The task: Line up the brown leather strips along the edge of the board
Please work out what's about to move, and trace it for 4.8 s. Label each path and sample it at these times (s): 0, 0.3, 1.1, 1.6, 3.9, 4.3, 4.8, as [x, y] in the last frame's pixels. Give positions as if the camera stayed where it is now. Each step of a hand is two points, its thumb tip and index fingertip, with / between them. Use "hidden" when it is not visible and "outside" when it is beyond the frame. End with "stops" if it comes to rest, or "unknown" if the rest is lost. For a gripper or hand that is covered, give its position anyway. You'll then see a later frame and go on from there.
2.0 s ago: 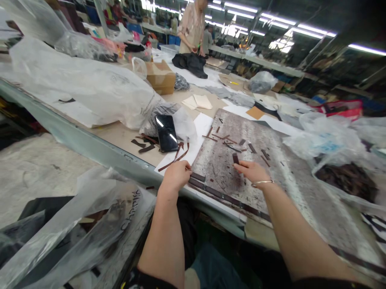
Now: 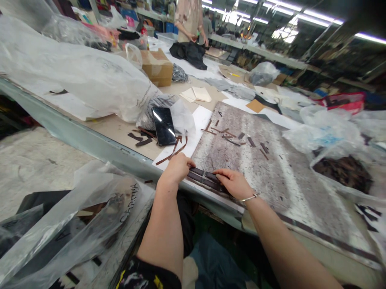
brown leather strip: [241, 136] [241, 136] [241, 136] [241, 136] [240, 131] [233, 184] [227, 184]
left hand: [188, 166]/[194, 166] [188, 166]/[194, 166] [189, 166]/[195, 167] [189, 166]/[195, 167] [212, 169]/[214, 170] [215, 178]/[216, 180] [216, 179]/[217, 180]
right hand: [218, 176]/[212, 175] [218, 176]/[212, 175] [216, 177]/[214, 177] [211, 181]/[201, 173] [240, 137]/[242, 137] [241, 187]/[238, 189] [235, 187]/[234, 190]

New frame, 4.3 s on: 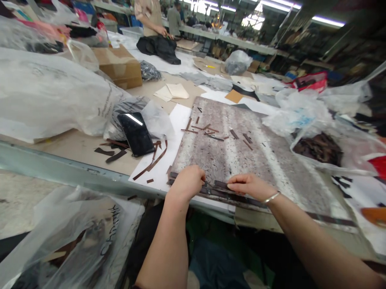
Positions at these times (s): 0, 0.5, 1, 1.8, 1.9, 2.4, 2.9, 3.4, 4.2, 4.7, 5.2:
brown leather strip: [233, 134] [233, 134] [233, 134] [233, 134] [233, 134] [233, 132] [237, 157] [239, 187] [231, 190] [234, 191] [239, 191]
left hand: [202, 182]/[203, 184] [203, 183]/[203, 184] [201, 183]/[210, 186] [202, 184]/[210, 188] [207, 183]/[215, 189] [211, 185]/[218, 189] [224, 166]/[225, 171] [239, 184]/[234, 184] [219, 189]/[229, 192] [219, 192]/[228, 194] [226, 192]/[228, 196]
right hand: [228, 187]/[226, 188] [222, 188]/[222, 190] [219, 187]/[222, 190] [230, 197]/[221, 189] [231, 194]/[221, 191] [234, 134]/[236, 135] [245, 159]/[242, 160] [246, 189]/[240, 189] [238, 188]/[235, 190] [249, 200]/[239, 191] [254, 162]/[247, 158]

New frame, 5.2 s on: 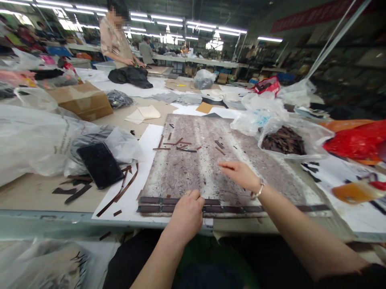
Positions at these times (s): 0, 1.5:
brown leather strip: [220, 144] [233, 203]
left hand: [199, 207]/[203, 211] [216, 202]/[222, 201]
right hand: [222, 169]/[217, 166] [239, 202]/[237, 200]

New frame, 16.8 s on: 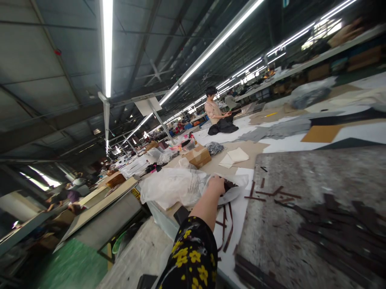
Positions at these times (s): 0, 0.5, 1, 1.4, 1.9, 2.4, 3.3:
brown leather strip: hidden [217, 171] [311, 184] [373, 195] [333, 198] hidden outside
left hand: [227, 187]/[225, 183] [215, 175]/[218, 172] [320, 194]/[320, 188] [376, 204]/[367, 201] [349, 209]/[348, 213] unknown

